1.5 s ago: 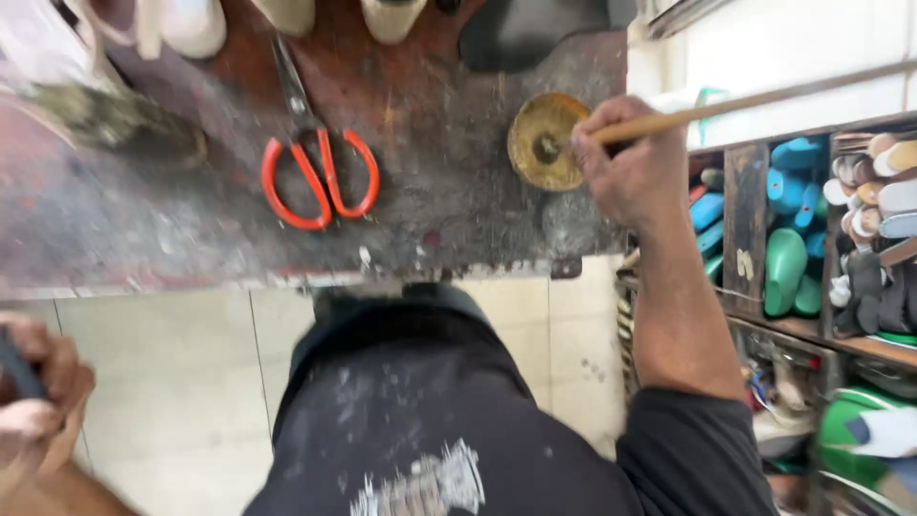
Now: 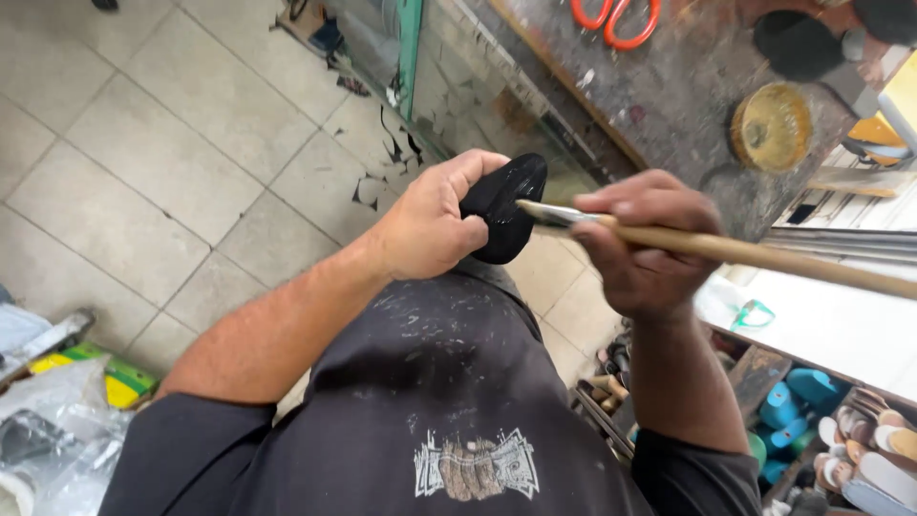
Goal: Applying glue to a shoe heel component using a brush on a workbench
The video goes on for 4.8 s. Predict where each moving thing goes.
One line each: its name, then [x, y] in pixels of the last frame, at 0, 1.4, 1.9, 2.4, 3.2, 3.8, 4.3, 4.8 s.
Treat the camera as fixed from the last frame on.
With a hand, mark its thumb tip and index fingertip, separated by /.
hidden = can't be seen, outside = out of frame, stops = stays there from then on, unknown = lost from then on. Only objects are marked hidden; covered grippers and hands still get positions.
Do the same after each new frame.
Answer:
black rubber heel piece: [503, 206] [607, 250] [585, 246] [576, 246] [525, 250] [560, 240] [589, 238] [583, 242]
long wooden-handled brush: [731, 251] [844, 175] [851, 207] [871, 181] [861, 74] outside [810, 213] [807, 214]
left hand: [478, 227]/[523, 172] [582, 274]/[586, 195] [560, 275]/[561, 182] [552, 275]/[566, 204] [525, 275]/[515, 220] [551, 267]/[556, 213] [571, 265]/[567, 186] [558, 271]/[555, 194]
right hand: [573, 226]/[617, 222] [729, 161]/[758, 169] [729, 193]/[751, 203] [781, 129]/[782, 145] [789, 110]/[811, 103] outside [666, 209]/[701, 208] [669, 219]/[692, 213]

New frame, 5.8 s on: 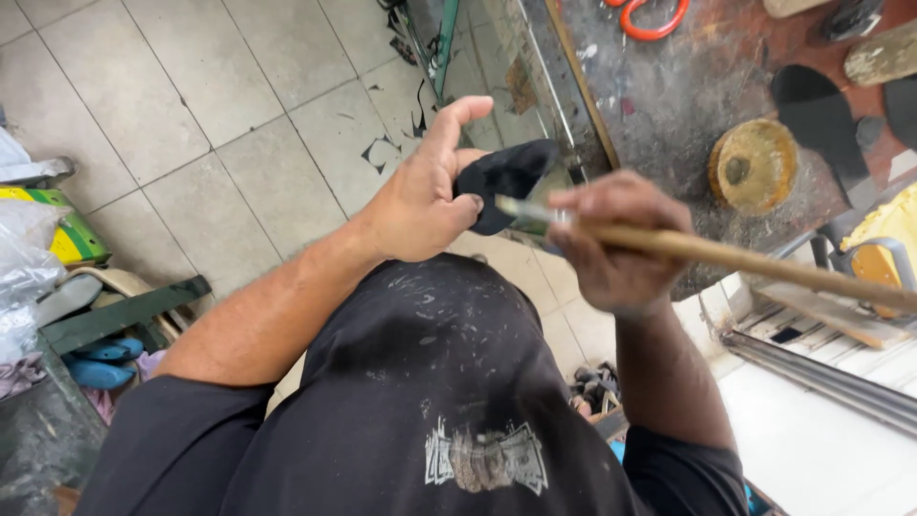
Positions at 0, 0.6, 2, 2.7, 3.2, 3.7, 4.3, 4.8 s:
black rubber heel piece: [503, 181] [499, 188] [382, 97] [358, 98] [397, 141] [476, 188] [473, 216] [455, 195]
long wooden-handled brush: [724, 255] [742, 215] [694, 48] [690, 64] stops
grimy glue bottle with nozzle: hidden hidden outside outside [908, 28] [828, 212] [830, 199] [827, 195]
left hand: [472, 202]/[490, 109] [470, 212]/[478, 104] [361, 95]/[363, 50] [345, 95]/[349, 53] [392, 138]/[402, 115] [475, 174]/[487, 143] [470, 212]/[481, 169] [453, 195]/[468, 151]
right hand: [557, 226]/[586, 208] [565, 139]/[593, 162] [661, 107]/[703, 54] outside [820, 54]/outside [822, 234]/[860, 192] [837, 235]/[853, 174] [836, 235]/[857, 166]

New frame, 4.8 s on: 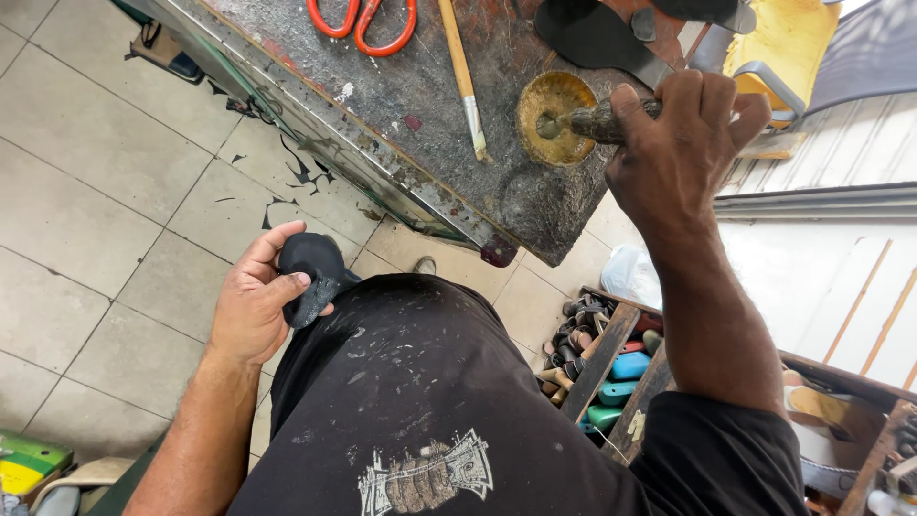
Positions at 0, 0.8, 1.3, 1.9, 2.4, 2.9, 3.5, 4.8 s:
black rubber heel piece: [314, 275] [263, 239] [245, 234] [291, 241] [352, 256] [406, 266] [401, 294] [281, 326]
long wooden-handled brush: [457, 53] [457, 53] [457, 53] [444, 65] [757, 143] [691, 44] [578, 283] [486, 286]
grimy glue bottle with nozzle: [619, 122] [627, 72] outside [501, 18] stops
left hand: [310, 278]/[305, 227] [254, 244]/[253, 201] [235, 247]/[238, 191] [278, 257]/[279, 198] [349, 269]/[350, 229] [406, 284]/[398, 234] [350, 296]/[401, 239] [181, 329]/[307, 278]
right hand: [647, 149]/[625, 90] [588, 107]/[624, 68] [467, 10]/outside [456, 150]/[464, 118] [605, 126]/[617, 132] [587, 82]/[602, 90] [448, 293]/[464, 284] [289, 289]/[317, 294]

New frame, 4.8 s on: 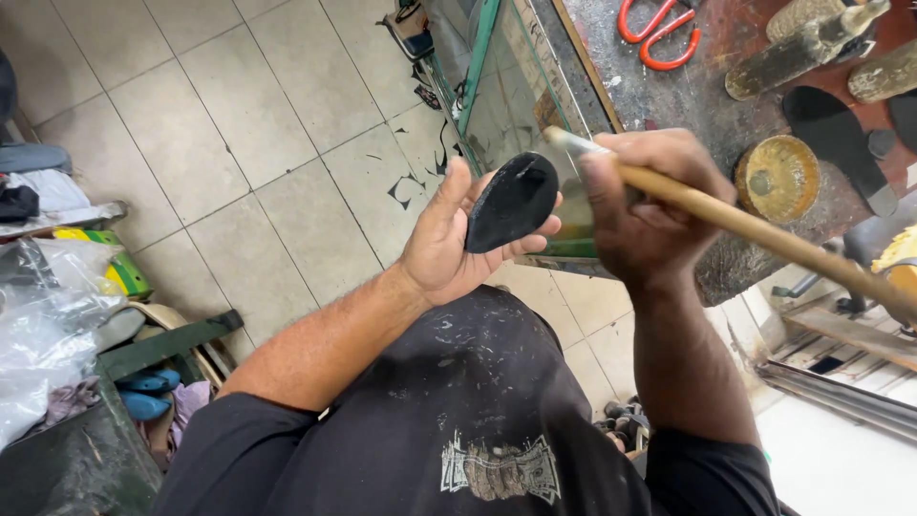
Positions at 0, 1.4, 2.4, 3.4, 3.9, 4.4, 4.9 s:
black rubber heel piece: [512, 202] [508, 220] [517, 206] [506, 211] [566, 213] [526, 196] [488, 204]
long wooden-handled brush: [738, 222] [733, 256] [721, 188] outside [826, 250] [768, 215] [709, 183]
left hand: [455, 162]/[544, 179] [502, 235]/[519, 195] [501, 225]/[523, 170] [489, 240]/[509, 187] [547, 235]/[570, 188] [501, 224]/[535, 164] [454, 223]/[497, 185]
right hand: [592, 149]/[616, 159] [585, 215]/[592, 216] [569, 151]/[608, 155] [799, 164]/[812, 172] [701, 234]/[732, 230] [622, 188]/[653, 203] [559, 164]/[571, 169]

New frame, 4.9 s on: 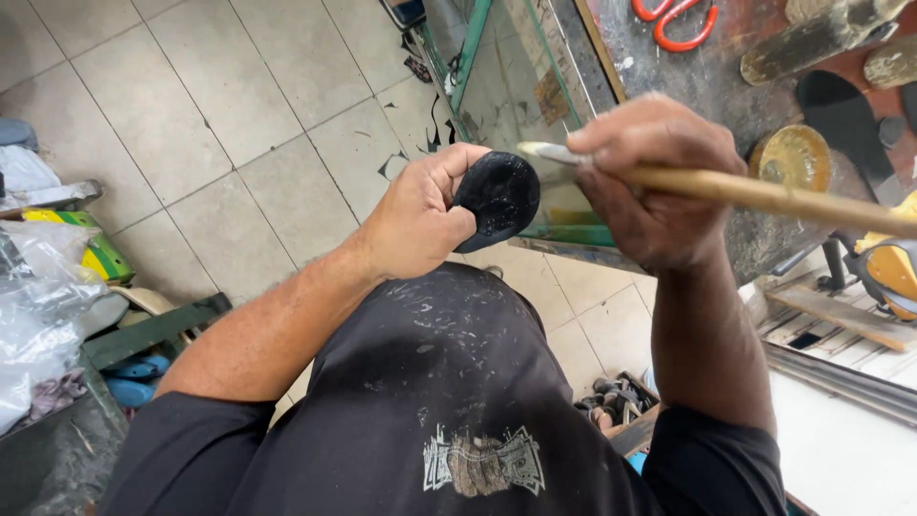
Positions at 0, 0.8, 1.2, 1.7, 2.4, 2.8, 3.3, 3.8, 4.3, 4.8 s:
black rubber heel piece: [497, 199] [515, 171] [546, 221] [527, 209] [505, 189] [508, 222] [493, 206] [495, 230] [476, 215] [467, 196]
long wooden-handled brush: [745, 192] [738, 231] [789, 178] [808, 217] [746, 278] [738, 219] [713, 238] [708, 219] [722, 233] [687, 367]
left hand: [461, 219]/[507, 179] [485, 199]/[531, 145] [510, 243]/[559, 200] [494, 237]/[534, 181] [485, 224]/[504, 140] [483, 240]/[521, 174] [465, 227]/[482, 176] [485, 245]/[497, 221] [472, 235]/[491, 213] [474, 208]/[472, 192]
right hand: [583, 166]/[596, 172] [586, 208]/[611, 201] [635, 147]/[668, 156] [647, 223]/[645, 228] [570, 281]/[583, 285] [590, 176]/[609, 188] [546, 221]/[575, 220] [535, 232]/[563, 232] [589, 244]/[605, 237] [522, 314]/[534, 322]

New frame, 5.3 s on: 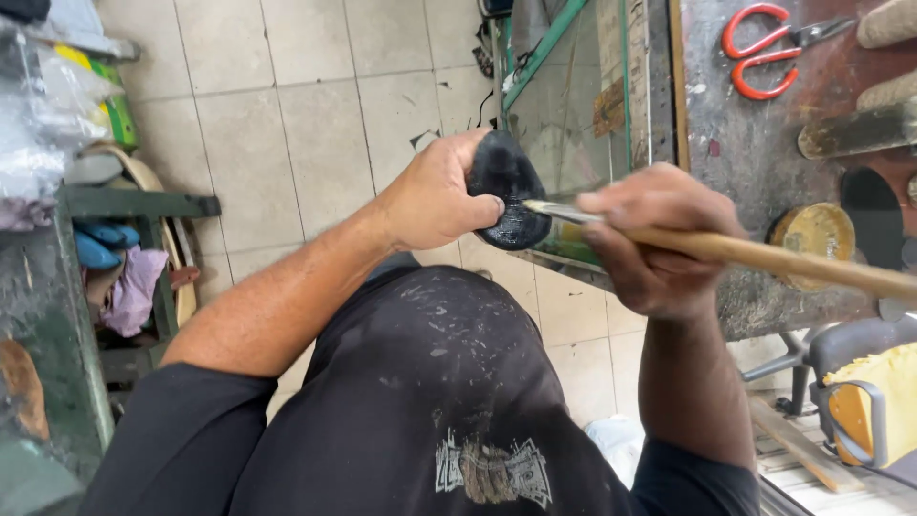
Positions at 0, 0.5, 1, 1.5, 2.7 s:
black rubber heel piece: [509, 191] [488, 163] [498, 175] [512, 219] [494, 145]
long wooden-handled brush: [738, 251] [727, 246] [743, 243] [733, 202] [630, 330]
left hand: [501, 203]/[515, 173] [480, 173]/[488, 143] [486, 191]/[502, 157] [495, 230]/[513, 209] [476, 163]/[488, 139]
right hand: [578, 221]/[605, 219] [587, 223]/[609, 244] [606, 216]/[630, 217] [578, 187]/[593, 211] [516, 230]/[520, 251]

